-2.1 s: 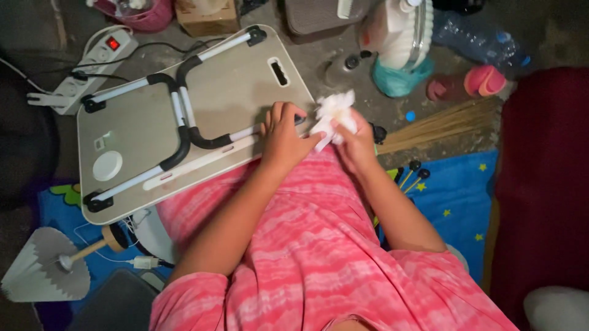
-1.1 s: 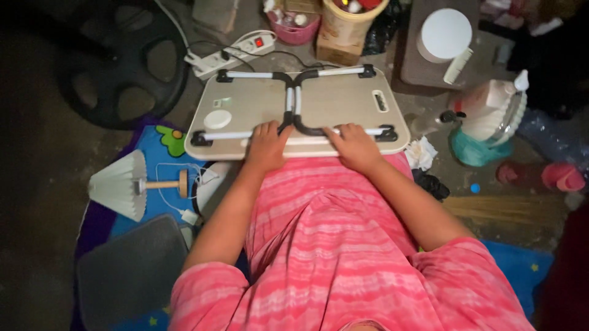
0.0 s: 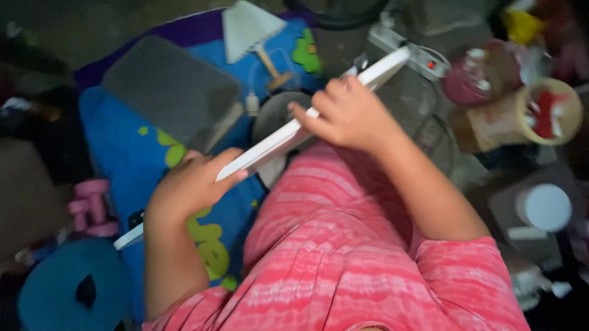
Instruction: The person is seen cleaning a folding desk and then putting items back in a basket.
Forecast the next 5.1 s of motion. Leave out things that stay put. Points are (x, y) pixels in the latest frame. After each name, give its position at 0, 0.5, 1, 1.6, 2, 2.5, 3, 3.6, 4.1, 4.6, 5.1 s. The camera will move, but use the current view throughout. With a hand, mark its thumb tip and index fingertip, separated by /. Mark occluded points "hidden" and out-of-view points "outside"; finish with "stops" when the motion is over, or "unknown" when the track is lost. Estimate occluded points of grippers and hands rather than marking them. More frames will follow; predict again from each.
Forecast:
beige folding lap desk: (269, 150) (187, 173) (173, 151) (163, 156) (217, 97) stops
cream round tub of cosmetics: (543, 112) (543, 112) (543, 112) (543, 112) (543, 112) (543, 112) (543, 112) (434, 141) (395, 130) (417, 120) (435, 117)
left hand: (243, 173)/(241, 155) (162, 169)/(155, 165) (129, 120)/(114, 118) (136, 127)/(102, 117) (282, 144)/(272, 114) (418, 171)/(438, 142) (467, 211)/(493, 188) (424, 129)/(426, 105) (419, 135)/(422, 113) (445, 129)/(452, 110) (440, 119)/(450, 99)
right hand: (314, 119)/(294, 105) (213, 141)/(192, 121) (256, 123)/(246, 91) (253, 140)/(242, 111) (292, 146)/(289, 115) (434, 179)/(463, 159) (567, 170)/(554, 173) (464, 166)/(471, 157) (418, 145)/(425, 136) (488, 140)/(483, 150) (490, 147)/(473, 151)

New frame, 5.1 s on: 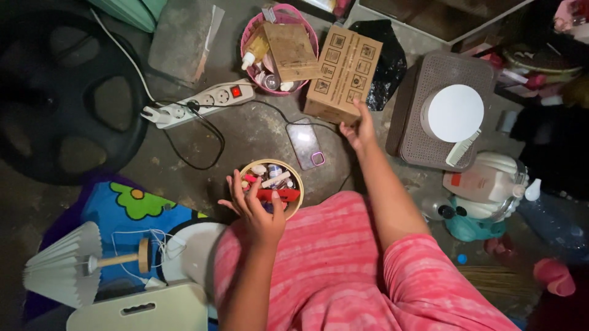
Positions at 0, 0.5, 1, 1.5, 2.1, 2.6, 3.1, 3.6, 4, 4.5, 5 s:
cream round tub of cosmetics: (271, 188) (269, 198) (269, 198) (269, 198) (269, 198) (269, 198) (269, 198) (269, 198) (293, 187) (312, 197) hidden
printed cardboard box: (343, 74) (330, 157) (254, 197) (251, 215) (250, 213) (254, 209) (269, 195) (265, 199) (259, 203) (268, 215) outside
pink basket of toiletries: (279, 50) (279, 50) (279, 50) (275, 48) (272, 53) (345, 131) (385, 200) stops
left hand: (273, 193)/(256, 179) (214, 218)/(202, 204) (232, 230)/(207, 208) (265, 215)/(226, 179) (269, 212)/(230, 177) (271, 217)/(243, 183) (296, 227)/(291, 201) (224, 219)/(203, 201) (234, 212)/(237, 193) (234, 223)/(235, 203) outside/(501, 306)
right hand: (357, 100)/(353, 105) (348, 209)/(339, 180) (298, 193)/(295, 185) (295, 78)/(286, 78) (289, 73)/(284, 70) (369, 163)/(361, 152) (400, 227)/(392, 218) (371, 248)/(355, 243) (296, 193)/(284, 181) (319, 223)/(311, 194) outside/(496, 309)

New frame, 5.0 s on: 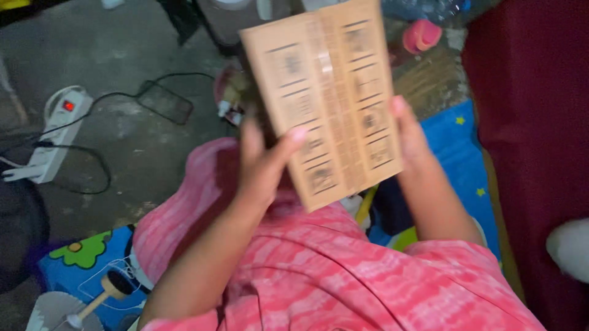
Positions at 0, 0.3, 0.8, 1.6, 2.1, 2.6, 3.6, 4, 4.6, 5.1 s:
printed cardboard box: (324, 101) (414, 123) (442, 107) (455, 87) (457, 102) (448, 95) stops
pink basket of toiletries: (232, 94) (232, 94) (232, 94) (232, 94) (232, 94) (232, 94) (258, 86) (254, 84) (253, 88) (256, 89)
left hand: (300, 133)/(275, 93) (389, 137)/(365, 119) (420, 101)/(409, 90) (435, 90)/(423, 79) (417, 108)/(397, 85) (217, 90)/(196, 87) (247, 116)/(232, 113) (233, 107)/(202, 96) (245, 101)/(225, 81) (246, 103)/(226, 82)
right hand: (396, 98)/(363, 95) (458, 123)/(432, 118) (471, 122)/(451, 115) (480, 98)/(461, 91) (487, 102)/(475, 102) (329, 111)/(337, 83) (297, 69)/(316, 48) (293, 41)/(299, 32) (290, 56)/(292, 46) (287, 53)/(291, 47)

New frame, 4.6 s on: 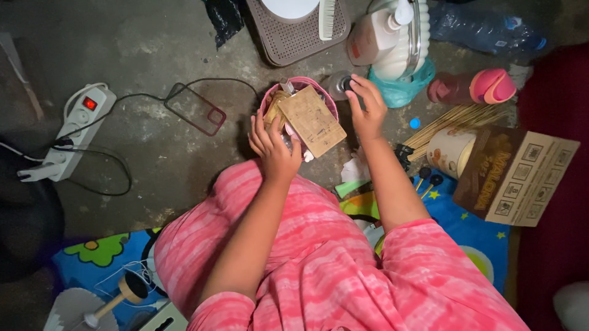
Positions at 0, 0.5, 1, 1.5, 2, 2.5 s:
pink basket of toiletries: (299, 115) (302, 117) (302, 120) (305, 119) (349, 129) (392, 134)
clear bottle with black cap: (341, 86) (341, 86) (341, 86) (383, 108) (435, 143) (456, 145)
left hand: (292, 135)/(274, 115) (292, 137)/(275, 115) (274, 131)/(257, 125) (271, 133)/(264, 128) (326, 154)/(316, 130) (354, 157)/(348, 139)
right hand: (348, 91)/(353, 83) (346, 89)/(352, 84) (356, 98)/(375, 76) (372, 111)/(403, 90) (425, 146)/(459, 133) (445, 155)/(477, 136)

